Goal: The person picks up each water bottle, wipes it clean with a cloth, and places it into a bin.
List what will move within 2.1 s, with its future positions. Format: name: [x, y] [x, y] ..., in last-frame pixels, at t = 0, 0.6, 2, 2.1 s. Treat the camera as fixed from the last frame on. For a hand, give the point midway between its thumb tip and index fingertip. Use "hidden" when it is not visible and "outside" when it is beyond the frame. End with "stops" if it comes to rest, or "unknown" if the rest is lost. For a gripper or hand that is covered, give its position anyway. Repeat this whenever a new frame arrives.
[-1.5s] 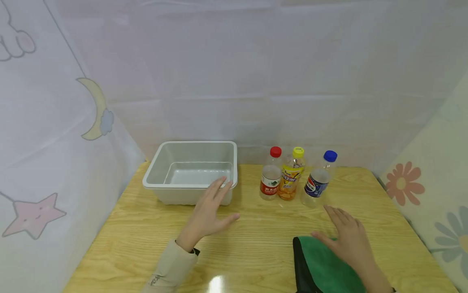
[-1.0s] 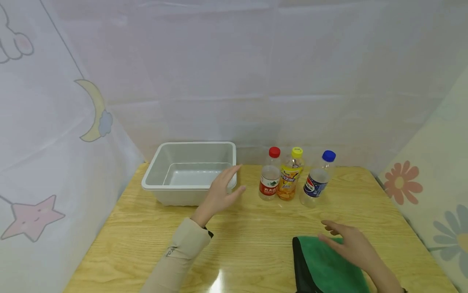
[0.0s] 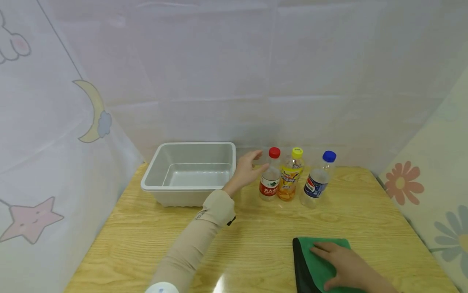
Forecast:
left hand: [271, 158] [277, 163] [272, 173] [271, 174]
right hand: [321, 269] [319, 270] [322, 250] [322, 249]

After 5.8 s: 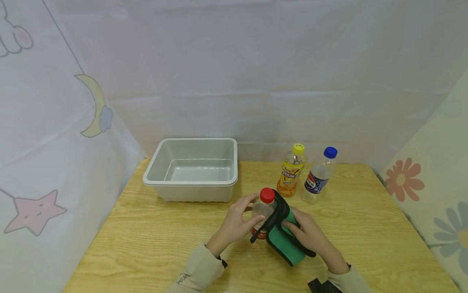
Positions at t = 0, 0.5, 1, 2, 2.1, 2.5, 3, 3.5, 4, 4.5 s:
green cloth with black trim: [286, 229] [284, 235] [284, 236] [291, 223] [291, 222] [290, 217] [287, 217] [287, 220] [288, 224] [285, 231]
right hand: [286, 220] [284, 225] [284, 224] [295, 216] [295, 215] [294, 209] [288, 203] [285, 204] [286, 206] [285, 212]

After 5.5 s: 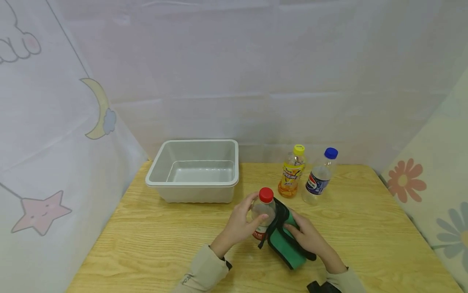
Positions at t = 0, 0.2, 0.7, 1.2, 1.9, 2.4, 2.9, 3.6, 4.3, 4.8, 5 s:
green cloth with black trim: [288, 235] [290, 231] [291, 223] [289, 218] [289, 222] [290, 229] [288, 236] [288, 240] [292, 227] [292, 220] [291, 220]
right hand: [287, 216] [291, 215] [293, 208] [291, 202] [284, 203] [285, 207] [282, 213] [285, 217] [288, 207] [290, 202] [288, 202]

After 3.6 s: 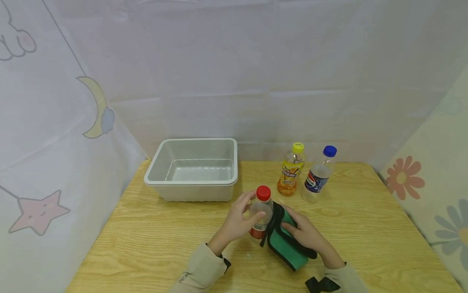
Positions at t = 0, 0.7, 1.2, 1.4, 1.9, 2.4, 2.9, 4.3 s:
green cloth with black trim: [287, 238] [291, 225] [290, 218] [290, 219] [287, 221] [287, 227] [285, 234] [290, 231]
right hand: [284, 215] [287, 206] [289, 200] [287, 201] [284, 202] [283, 205] [283, 211] [287, 211]

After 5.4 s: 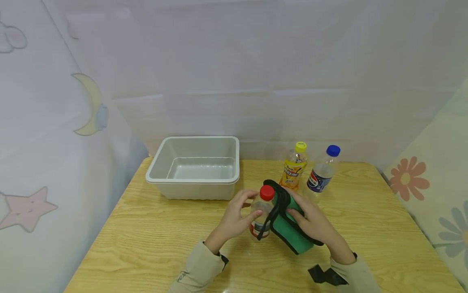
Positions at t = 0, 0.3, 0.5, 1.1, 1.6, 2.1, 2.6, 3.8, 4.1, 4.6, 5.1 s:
green cloth with black trim: [290, 217] [290, 219] [290, 221] [286, 230] [285, 235] [287, 239] [291, 228] [289, 219] [288, 221] [287, 228] [283, 234]
right hand: [289, 200] [286, 200] [286, 200] [285, 207] [283, 211] [284, 215] [291, 209] [286, 199] [286, 201] [285, 205] [284, 211]

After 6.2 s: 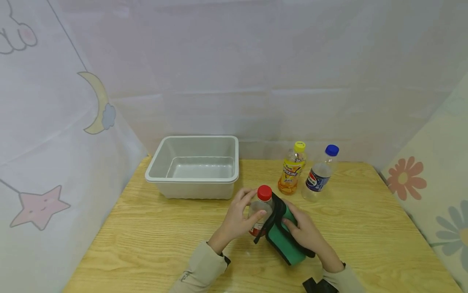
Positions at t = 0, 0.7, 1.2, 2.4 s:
green cloth with black trim: [287, 230] [287, 220] [285, 222] [284, 232]
right hand: [286, 210] [287, 199] [284, 200] [285, 211]

